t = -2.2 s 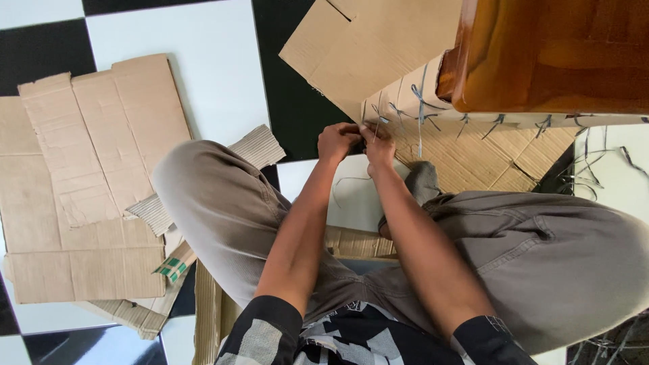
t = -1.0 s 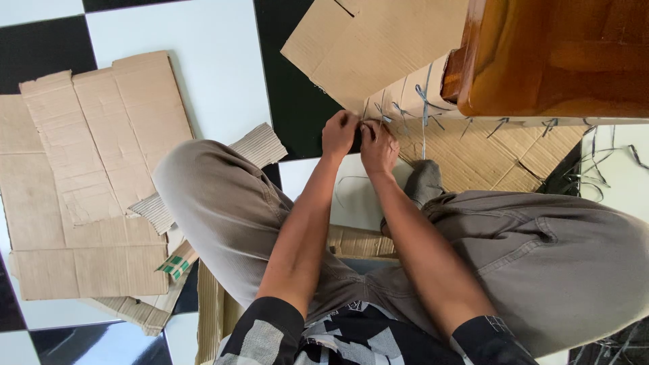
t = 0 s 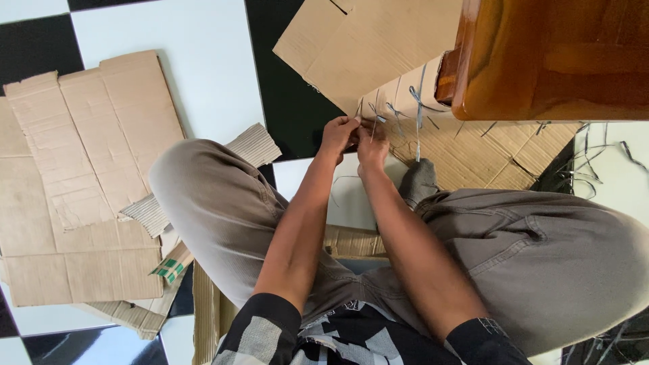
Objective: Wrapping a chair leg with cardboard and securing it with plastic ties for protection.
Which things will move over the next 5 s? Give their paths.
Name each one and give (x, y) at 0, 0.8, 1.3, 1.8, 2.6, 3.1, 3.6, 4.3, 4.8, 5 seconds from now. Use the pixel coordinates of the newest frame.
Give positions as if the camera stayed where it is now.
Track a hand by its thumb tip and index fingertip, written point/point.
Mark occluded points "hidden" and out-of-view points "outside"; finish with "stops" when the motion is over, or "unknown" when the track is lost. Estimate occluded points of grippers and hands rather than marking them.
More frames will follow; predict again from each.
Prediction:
left hand: (360, 119)/(358, 123) (352, 127)/(350, 127) (351, 126)/(350, 130) (346, 116)/(346, 119) (344, 95)/(343, 101) (346, 106)/(346, 113) (357, 125)/(356, 126) (362, 133)/(360, 127) (354, 135)/(356, 131) (354, 132)/(355, 129)
right hand: (360, 127)/(363, 123) (360, 131)/(359, 127) (358, 130)/(358, 127) (359, 132)/(361, 130) (358, 139)/(362, 121) (362, 139)/(363, 132) (354, 147)/(354, 145) (360, 116)/(369, 122) (366, 123)/(364, 118) (366, 126)/(362, 118)

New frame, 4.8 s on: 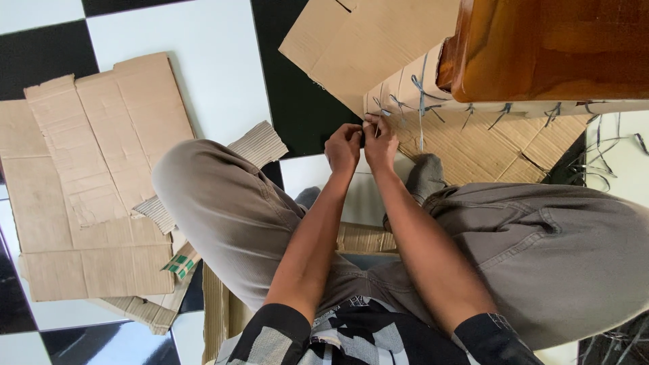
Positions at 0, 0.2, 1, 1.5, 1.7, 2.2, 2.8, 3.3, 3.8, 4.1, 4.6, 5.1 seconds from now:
left hand: (357, 134)/(360, 129) (357, 130)/(359, 127) (358, 114)/(358, 118) stops

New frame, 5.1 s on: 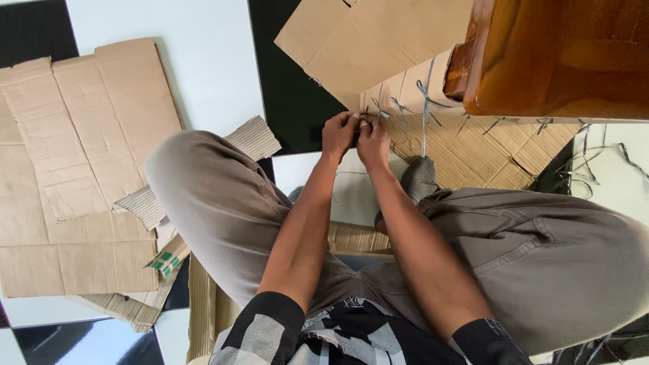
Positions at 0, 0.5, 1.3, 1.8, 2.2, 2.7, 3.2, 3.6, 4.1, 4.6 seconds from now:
varnished wooden chair: (558, 58) (558, 58) (558, 58) (558, 58) (558, 58) (558, 58) (558, 58) (558, 58) (570, 40) (577, 6)
left hand: (357, 117)/(360, 117) (354, 114)/(355, 117) (349, 107)/(351, 113) (348, 99)/(350, 106) (355, 113)/(356, 117) (357, 116)/(355, 118) (351, 111)/(348, 110) (363, 54)/(363, 61) outside outside
right hand: (362, 120)/(366, 118) (362, 120)/(365, 117) (363, 126)/(367, 124) (357, 131)/(359, 129) (359, 130)/(364, 133) (356, 134)/(359, 136) (360, 138)/(365, 140) (419, 121)/(416, 122) (645, 116)/outside (629, 86)/outside

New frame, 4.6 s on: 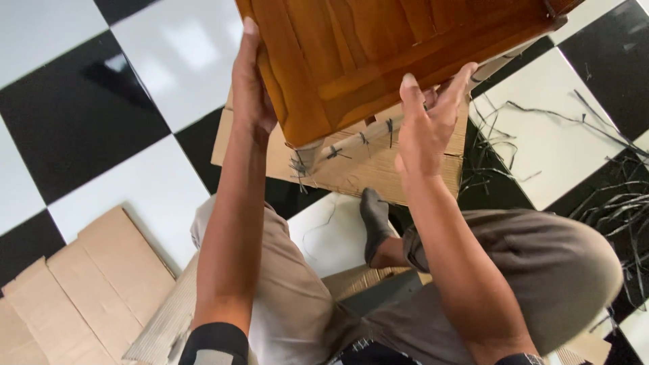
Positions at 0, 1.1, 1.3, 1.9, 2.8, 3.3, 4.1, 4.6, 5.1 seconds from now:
varnished wooden chair: (375, 51) outside outside outside (371, 4) outside (400, 7) (401, 14) (398, 23)
large flat cardboard sheet: (350, 152) (344, 75) (345, 77) (356, 83) (354, 93) (353, 93) (359, 95) (363, 100) (359, 103)
left hand: (249, 32)/(272, 10) outside outside outside (321, 33)/(310, 44) outside (256, 7)/outside (264, 23)/(268, 19) (266, 27)/(274, 22)
right hand: (409, 82)/(472, 66) (457, 1)/outside (424, 23)/(478, 13) (467, 31)/(509, 9) (521, 36)/(539, 19) (525, 26)/(540, 12) (599, 11)/(577, 25) (628, 13)/(581, 23) (599, 31)/(557, 30)

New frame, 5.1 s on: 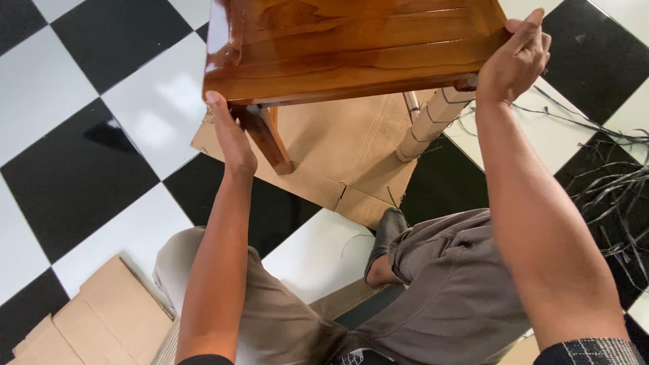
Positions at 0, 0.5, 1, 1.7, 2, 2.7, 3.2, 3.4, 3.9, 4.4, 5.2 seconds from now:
varnished wooden chair: (355, 46) (368, 47) (396, 57) (346, 80) stops
corrugated cardboard strip: hidden hidden hidden (188, 326) (188, 326) (188, 326) (188, 326) (188, 326) (178, 335) (197, 256) (266, 196)
large flat cardboard sheet: (333, 130) (342, 126) (352, 133) (329, 141) stops
left hand: (209, 97)/(224, 84) (230, 112)/(244, 96) (245, 125)/(273, 111) (278, 144)/(278, 132) (274, 171)/(273, 162) (275, 258)/(274, 252) (236, 305)/(232, 301) (220, 316)/(215, 310) (216, 318)/(198, 310) (196, 257)/(183, 260) (220, 208)/(223, 206)
right hand: (536, 25)/(501, 27) (565, 18)/(531, 18) (583, 40)/(590, 27) (456, 101)/(470, 90) (375, 135)/(372, 145) (297, 246)/(303, 244) (246, 281)/(250, 278) (240, 290)/(245, 286) (259, 276)/(263, 273) (230, 249)/(235, 238) (273, 213)/(271, 202)

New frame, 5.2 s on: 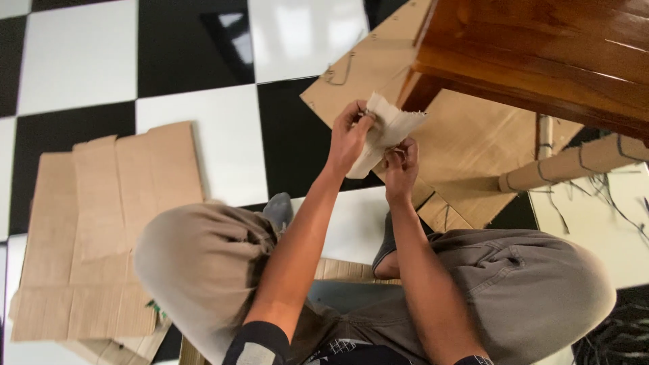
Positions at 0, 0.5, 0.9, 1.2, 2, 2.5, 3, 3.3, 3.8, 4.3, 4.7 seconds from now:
corrugated cardboard strip: (381, 134) (412, 111) (417, 108) (413, 112) (410, 121) (400, 130) stops
grey plastic tie: (348, 69) (348, 69) (348, 69) (348, 69) (348, 69) (348, 69) (348, 69) (348, 69) (334, 104) (358, 171) (371, 205)
left hand: (371, 118)/(374, 118) (418, 104)/(404, 72) (423, 109)/(412, 77) (420, 115)/(407, 82) (406, 146)/(382, 108) (358, 164)/(346, 148) (342, 156)/(334, 138) (330, 139)/(334, 120) (340, 153)/(338, 144) (361, 192)/(360, 187) (367, 213)/(368, 205)
right hand: (389, 152)/(395, 141) (419, 130)/(421, 130) (418, 130)/(416, 129) (410, 134)/(411, 133) (399, 153)/(408, 153) (356, 203)/(367, 195) (326, 242)/(349, 211) (318, 246)/(347, 216) (316, 235)/(345, 210) (362, 178)/(359, 182) (379, 186)/(377, 186)

